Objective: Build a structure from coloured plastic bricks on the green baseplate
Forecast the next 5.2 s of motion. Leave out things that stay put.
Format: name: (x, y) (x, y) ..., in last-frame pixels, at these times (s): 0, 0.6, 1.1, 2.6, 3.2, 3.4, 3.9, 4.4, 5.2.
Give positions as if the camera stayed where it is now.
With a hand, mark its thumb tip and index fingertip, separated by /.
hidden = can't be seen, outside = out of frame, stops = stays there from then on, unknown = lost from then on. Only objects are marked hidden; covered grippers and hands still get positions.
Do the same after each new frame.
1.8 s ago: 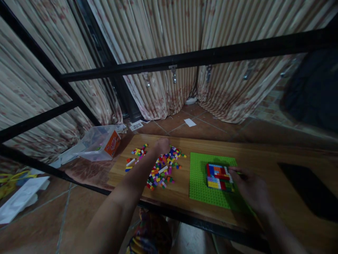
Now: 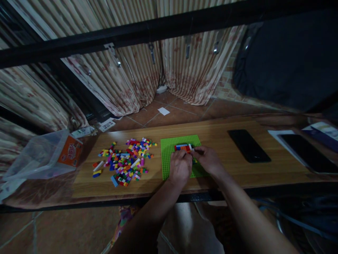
long white brick: (135, 164) (135, 164) hidden (179, 158) stops
left hand: (192, 158)/(191, 161) (175, 155)/(175, 152) unknown
right hand: (191, 151)/(192, 151) (196, 148)/(197, 149) (194, 147)/(194, 147) (185, 158)/(181, 159) (187, 155)/(185, 155) (187, 155)/(186, 154) (189, 153)/(187, 153) (189, 153)/(189, 153) (191, 148)/(191, 149)

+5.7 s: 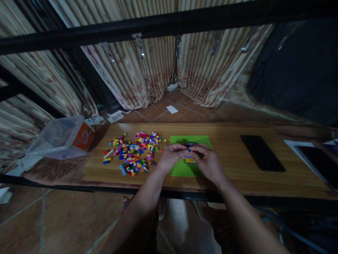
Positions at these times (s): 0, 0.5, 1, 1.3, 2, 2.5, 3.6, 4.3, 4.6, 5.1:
small blue brick: (189, 149) (191, 149) (176, 158) (165, 160) (161, 161) stops
left hand: (190, 152)/(188, 151) (188, 148)/(188, 150) (154, 151)/(157, 149) (155, 152)/(159, 148) (159, 148)/(161, 146) (186, 149)/(183, 155) (187, 150)/(186, 154) stops
right hand: (191, 152)/(188, 150) (195, 149)/(191, 149) (179, 159)/(176, 159) (167, 162)/(165, 162) (169, 157)/(167, 158) (186, 151)/(181, 151) (193, 151)/(190, 152) (194, 149)/(192, 150) stops

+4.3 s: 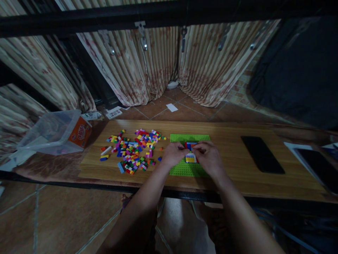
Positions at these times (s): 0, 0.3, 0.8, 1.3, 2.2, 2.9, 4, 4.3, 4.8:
small blue brick: (160, 159) (160, 159) (160, 159) (159, 161) hidden (208, 157) stops
left hand: (188, 150)/(186, 152) (188, 150)/(186, 152) (188, 151)/(187, 151) (152, 133)/(153, 135) (169, 140)/(171, 142) (176, 143)/(177, 144) (176, 144)/(177, 146) (161, 135)/(163, 136) (141, 128)/(143, 131)
right hand: (194, 149)/(192, 149) (194, 149)/(192, 150) (194, 149)/(193, 150) (163, 162)/(160, 162) (189, 150)/(187, 148) (210, 158)/(207, 156) (205, 153)/(207, 155) (211, 144)/(211, 148) (162, 161)/(159, 160)

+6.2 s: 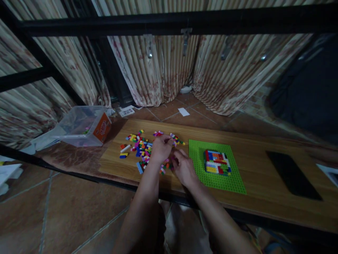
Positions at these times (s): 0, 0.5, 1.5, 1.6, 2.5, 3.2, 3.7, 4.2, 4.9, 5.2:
small pink brick: (186, 155) (196, 154) (213, 162) (215, 162) (216, 163) (216, 165) (216, 165) hidden hidden hidden
pile of loose coloured bricks: (148, 150) (148, 150) (148, 150) (148, 150) (148, 150) (148, 151) (147, 151) (150, 154) (160, 160) (160, 163)
left hand: (173, 140)/(175, 142) (196, 153)/(196, 155) (208, 160)/(206, 159) (212, 163)/(208, 160) (213, 164)/(205, 159) (180, 139)/(177, 131) (174, 153)/(177, 144) (161, 132)/(162, 128) (137, 134)/(137, 130) (145, 136)/(149, 133)
right hand: (175, 159)/(168, 156) (196, 156)/(194, 151) (220, 165)/(219, 164) (220, 165)/(219, 164) unknown

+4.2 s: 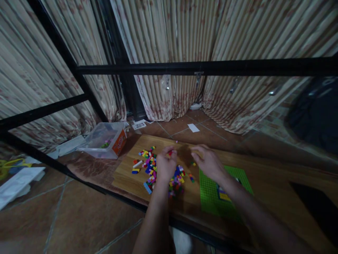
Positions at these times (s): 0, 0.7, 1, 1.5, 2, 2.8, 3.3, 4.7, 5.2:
long light blue brick: (147, 188) (147, 188) (147, 188) (147, 188) (146, 193) (182, 196) (215, 198) (234, 196) (236, 198)
pile of loose coloured bricks: (161, 171) (168, 177) (169, 181) (168, 180) (171, 173) (168, 176) stops
left hand: (174, 152)/(174, 148) (150, 150)/(150, 146) (158, 153)/(161, 150) (145, 150)/(151, 148) (129, 163)/(132, 161) (168, 209)/(171, 215) (182, 205)/(183, 209) (228, 195)/(230, 196) (229, 193)/(229, 195)
right hand: (194, 154)/(191, 152) (161, 153)/(158, 148) (158, 159)/(154, 153) (173, 166)/(170, 163) (142, 202)/(138, 190) (171, 170)/(171, 164) (217, 205)/(213, 195) (244, 199)/(237, 195) (246, 195)/(243, 191)

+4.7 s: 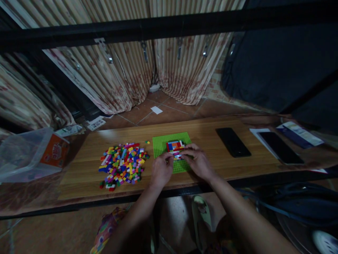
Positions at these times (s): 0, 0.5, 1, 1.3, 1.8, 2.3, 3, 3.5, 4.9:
left hand: (173, 158)/(176, 158) (174, 156)/(176, 157) (174, 156)/(177, 159) (173, 155)/(175, 158) (127, 147)/(131, 149) (120, 148)/(124, 151) (126, 148)/(129, 149) (127, 148)/(131, 150) (159, 155)/(158, 156)
right hand: (183, 156)/(178, 155) (184, 152)/(184, 150) (183, 153)/(184, 151) (183, 152)/(184, 150) (151, 183)/(146, 183) (136, 186)/(133, 185) (141, 181)/(137, 178) (141, 181)/(136, 175) (158, 154)/(159, 156)

